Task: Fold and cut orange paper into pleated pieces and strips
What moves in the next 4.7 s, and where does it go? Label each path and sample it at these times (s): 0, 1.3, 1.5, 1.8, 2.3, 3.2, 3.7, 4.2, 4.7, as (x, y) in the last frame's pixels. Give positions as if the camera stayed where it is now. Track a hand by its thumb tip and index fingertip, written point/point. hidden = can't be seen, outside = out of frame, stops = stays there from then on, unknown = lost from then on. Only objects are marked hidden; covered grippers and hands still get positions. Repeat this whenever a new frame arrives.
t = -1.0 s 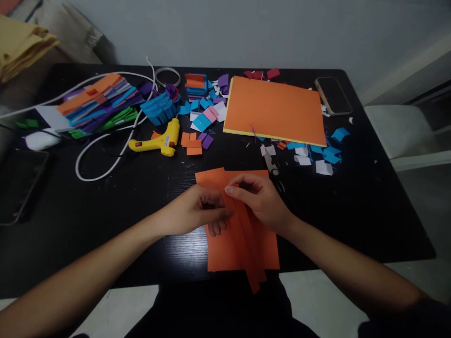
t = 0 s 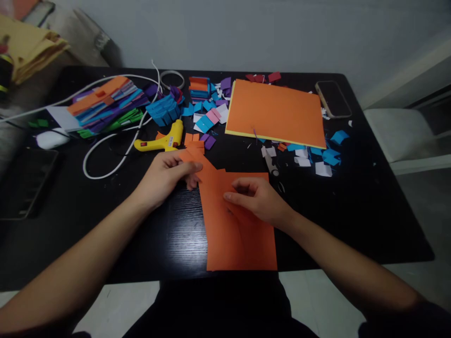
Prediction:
long orange paper strip: (214, 184) (189, 201) (188, 201) (189, 200) (190, 200) (193, 201) stops
left hand: (203, 168)/(199, 174) (173, 216)/(184, 209) (170, 223)/(186, 208) (175, 229)/(188, 208) (185, 225)/(189, 203) (148, 232)/(140, 207) (149, 231)/(141, 208) (148, 229)/(140, 208) (191, 217)/(192, 201)
right hand: (221, 196)/(232, 200) (198, 209)/(191, 211) (199, 213)/(193, 210) (201, 218)/(192, 204) (219, 213)/(212, 198) (224, 210)/(221, 199) (181, 222)/(183, 203) (223, 208)/(223, 196) (222, 201)/(215, 201)

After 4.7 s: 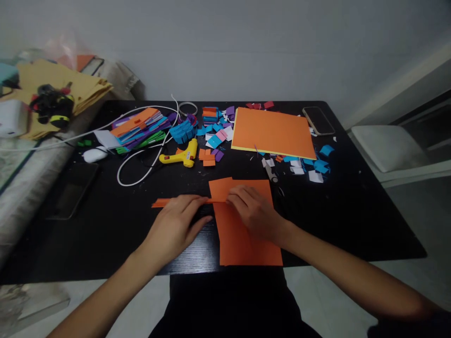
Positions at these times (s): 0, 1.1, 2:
long orange paper strip: (209, 201) (216, 214) (222, 201)
left hand: (207, 215)/(207, 202) (237, 186)/(225, 181) (233, 208)/(221, 197)
right hand: (232, 202)/(225, 203) (242, 190)/(242, 176) (248, 197)/(232, 186)

